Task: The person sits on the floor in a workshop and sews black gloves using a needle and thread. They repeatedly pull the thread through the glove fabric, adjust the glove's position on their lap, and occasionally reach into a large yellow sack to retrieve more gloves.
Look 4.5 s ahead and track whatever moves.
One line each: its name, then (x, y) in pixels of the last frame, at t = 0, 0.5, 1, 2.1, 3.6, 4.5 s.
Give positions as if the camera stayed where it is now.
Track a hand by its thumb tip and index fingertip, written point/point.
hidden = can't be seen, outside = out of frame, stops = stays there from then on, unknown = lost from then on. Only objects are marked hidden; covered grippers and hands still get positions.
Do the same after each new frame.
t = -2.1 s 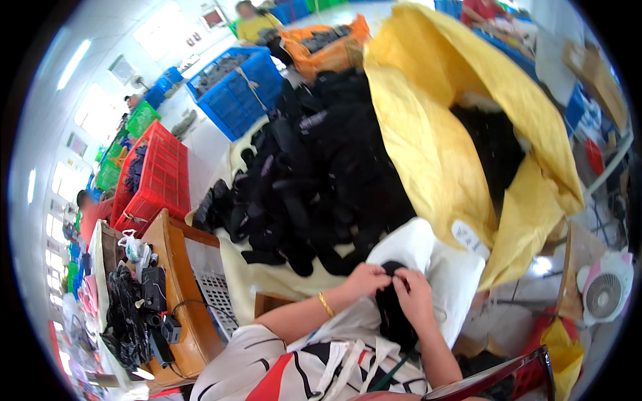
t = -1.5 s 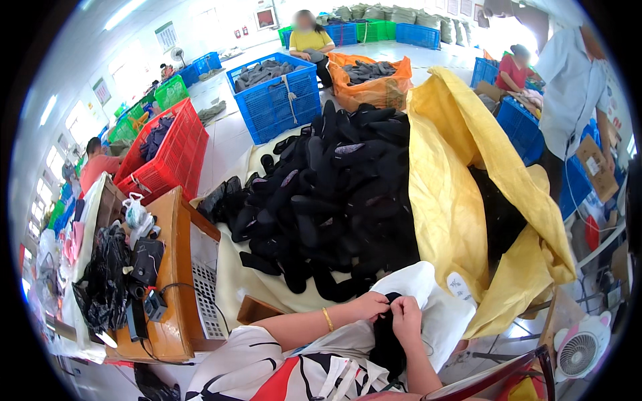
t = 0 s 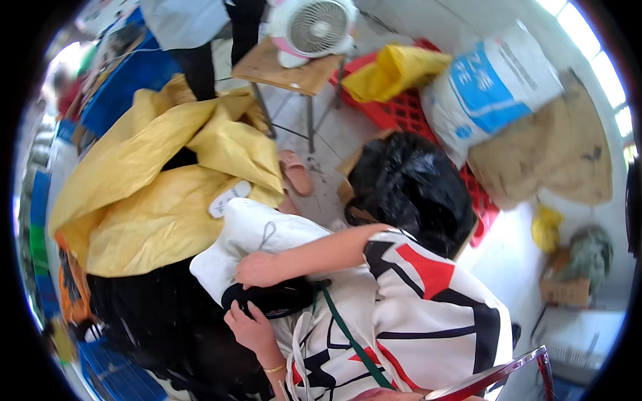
black fabric shoe upper: (269, 298) (263, 302) (269, 308) (293, 311) (290, 316) (287, 307)
sewing needle with black thread: hidden hidden (230, 265) (277, 287) (274, 286) (329, 186)
left hand: (250, 305)/(235, 301) (231, 312)/(222, 300) (247, 304)/(243, 287) (276, 291)/(275, 277) (276, 296)/(278, 299) (271, 295)/(270, 294)
right hand: (249, 290)/(249, 281) (242, 287)/(243, 282) (223, 270)/(230, 273) (281, 272)/(290, 282) (282, 285)/(280, 283) (339, 173)/(342, 179)

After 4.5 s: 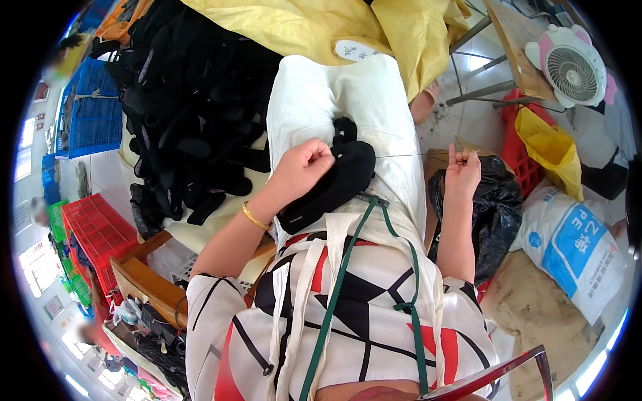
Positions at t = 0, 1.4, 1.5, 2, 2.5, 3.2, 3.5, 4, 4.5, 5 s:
sewing needle with black thread: (456, 146) (357, 184) (370, 175) (343, 157) (406, 145) (505, 159) (537, 172) (542, 151) (369, 145) (375, 176)
left hand: (333, 161)/(330, 159) (350, 174)/(344, 180) (340, 164)/(341, 169) (330, 164)/(329, 166) (340, 174)/(338, 173) (337, 165)/(335, 164) (341, 159)/(337, 159) (344, 156)/(341, 155) (338, 150)/(336, 149) (340, 149)/(338, 150)
right hand: (472, 150)/(469, 156) (359, 196)/(362, 190) (367, 187)/(368, 178) (354, 167)/(350, 163) (413, 138)/(408, 141) (505, 162)/(502, 162) (533, 181)/(530, 174) (563, 155)/(558, 154) (371, 161)/(378, 161) (376, 198)/(380, 185)

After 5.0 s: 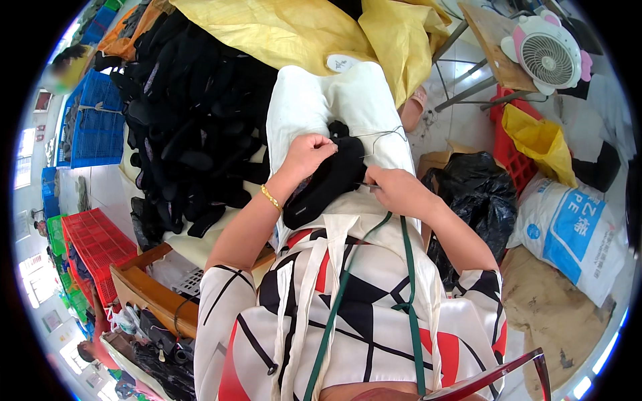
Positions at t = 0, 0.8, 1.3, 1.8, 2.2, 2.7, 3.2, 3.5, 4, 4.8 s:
black fabric shoe upper: (326, 183) (323, 185) (322, 185) (333, 184) (330, 177) (332, 176) (315, 165) (313, 171) (310, 169) (315, 28)
sewing needle with black thread: (368, 170) (360, 148) (360, 148) hidden hidden hidden hidden hidden hidden (359, 63)
small metal thread snips: (369, 185) (350, 157) (349, 157) (349, 173) (350, 186) stops
left hand: (334, 148)/(332, 150) (337, 149)/(337, 151) (337, 149)/(337, 151) (355, 167)/(350, 167) (343, 154)/(337, 156) (345, 170)/(340, 168) (324, 185)/(323, 179) (324, 174)/(327, 166) (322, 182)/(319, 177) (300, 138)/(293, 141)
right hand: (370, 190)/(374, 178) (349, 162)/(364, 163) (348, 163)/(361, 163) (377, 164)/(378, 161) (420, 140)/(417, 138) (527, 156)/(525, 149) (361, 158)/(369, 164) (346, 162)/(364, 169) (343, 165)/(345, 177) (352, 26)/(349, 39)

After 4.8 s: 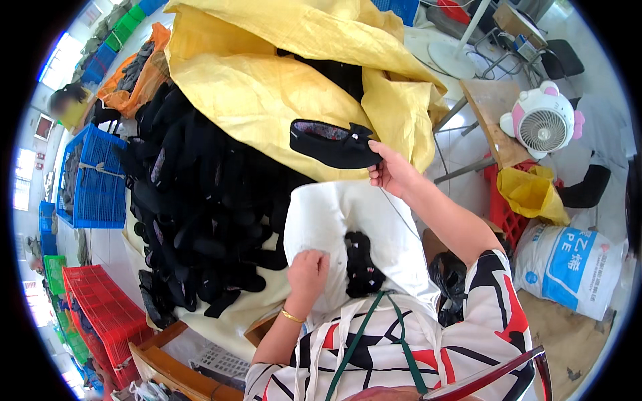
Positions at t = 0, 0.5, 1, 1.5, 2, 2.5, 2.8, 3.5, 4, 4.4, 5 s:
black fabric shoe upper: (335, 144) (354, 36) hidden hidden hidden hidden hidden hidden hidden hidden hidden
sewing needle with black thread: (379, 184) (387, 190) (394, 195) (401, 200) (388, 234) (387, 236) (386, 238) (383, 243) (387, 234) (380, 226) hidden
small black fabric bow: hidden hidden hidden hidden hidden (351, 234) (346, 235) (369, 251) (369, 251) (357, 247) (360, 291)
left hand: (326, 256)/(320, 259) (323, 254)/(317, 261) (324, 249)/(317, 251) (319, 248)/(314, 251) (354, 238)/(346, 232) (339, 231)/(334, 237) (341, 244)/(343, 242) (371, 258)/(369, 250) (366, 252)/(366, 250) (353, 249)/(353, 244) (355, 297)/(356, 292)
right hand: (371, 142)/(369, 157) (379, 36)/(377, 44) (354, 122)/(358, 132) (404, 201)/(398, 203) (386, 238)/(383, 238) (366, 248)/(365, 240) (362, 242)/(360, 252) (378, 251)/(378, 252) (381, 239)/(377, 242) (364, 248)/(367, 243) (369, 298)/(375, 290)

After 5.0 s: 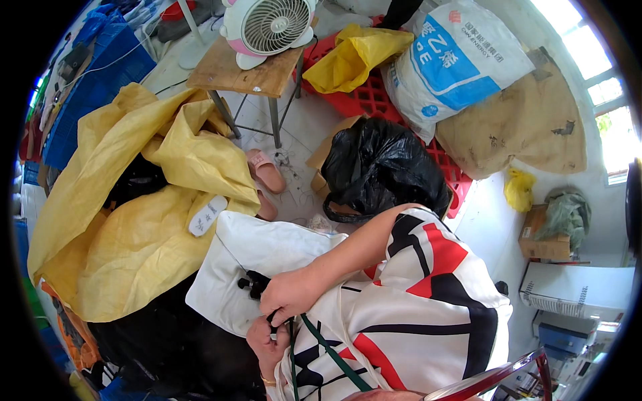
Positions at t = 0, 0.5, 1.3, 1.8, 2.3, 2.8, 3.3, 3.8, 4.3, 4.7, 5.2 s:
sewing needle with black thread: hidden hidden (270, 302) (272, 305) (276, 306) (273, 303) (270, 306) (260, 264) (260, 231) (262, 279) (238, 232)
small black fabric bow: (274, 323) (256, 301) (272, 306) (274, 308) (279, 310) (279, 309) (273, 310) (265, 310) (266, 306) (260, 297) (239, 236)
left hand: (281, 325)/(275, 323) (262, 305)/(260, 299) (269, 311)/(259, 307) (272, 312)/(261, 309) (276, 314)/(267, 311) (278, 312)/(271, 310) (282, 305)/(274, 301) (268, 305)/(263, 305) (269, 299)/(267, 299) (262, 301)/(261, 294) (264, 332)/(267, 330)
right hand: (279, 325)/(279, 313) (262, 294)/(259, 290) (278, 291)/(272, 295) (280, 293)/(275, 297) (283, 300)/(282, 304) (277, 303)/(277, 301) (275, 304)/(273, 302) (251, 254)/(256, 257) (267, 229)/(262, 225) (264, 278)/(262, 277) (242, 234)/(243, 232)

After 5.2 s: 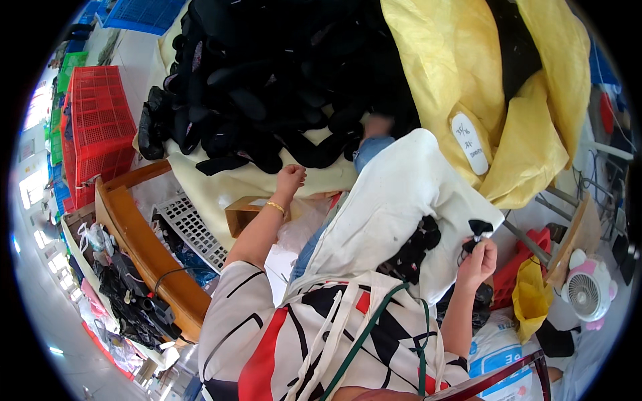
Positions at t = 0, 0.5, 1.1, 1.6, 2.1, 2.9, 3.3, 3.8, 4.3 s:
sewing needle with black thread: (481, 239) (479, 247) (477, 230) (411, 246) (405, 247) (397, 245) stops
small black fabric bow: (475, 235) (476, 242) (473, 222) (407, 256) hidden hidden hidden hidden hidden
black fabric shoe upper: (299, 148) (304, 148) (311, 151) (375, 246) (385, 243) stops
left hand: (304, 168)/(305, 171) (332, 163)/(330, 160) (333, 172)/(318, 169) (387, 260)/(390, 236) (389, 238)/(393, 236) (392, 241)/(393, 239) stops
right hand: (480, 245)/(479, 242) (479, 250)/(479, 247) (477, 234)/(475, 232) (417, 254)/(418, 249) (409, 258)/(408, 253) (401, 258)/(399, 250) (400, 254)/(398, 251) (400, 255)/(401, 248) (397, 251)/(401, 246)

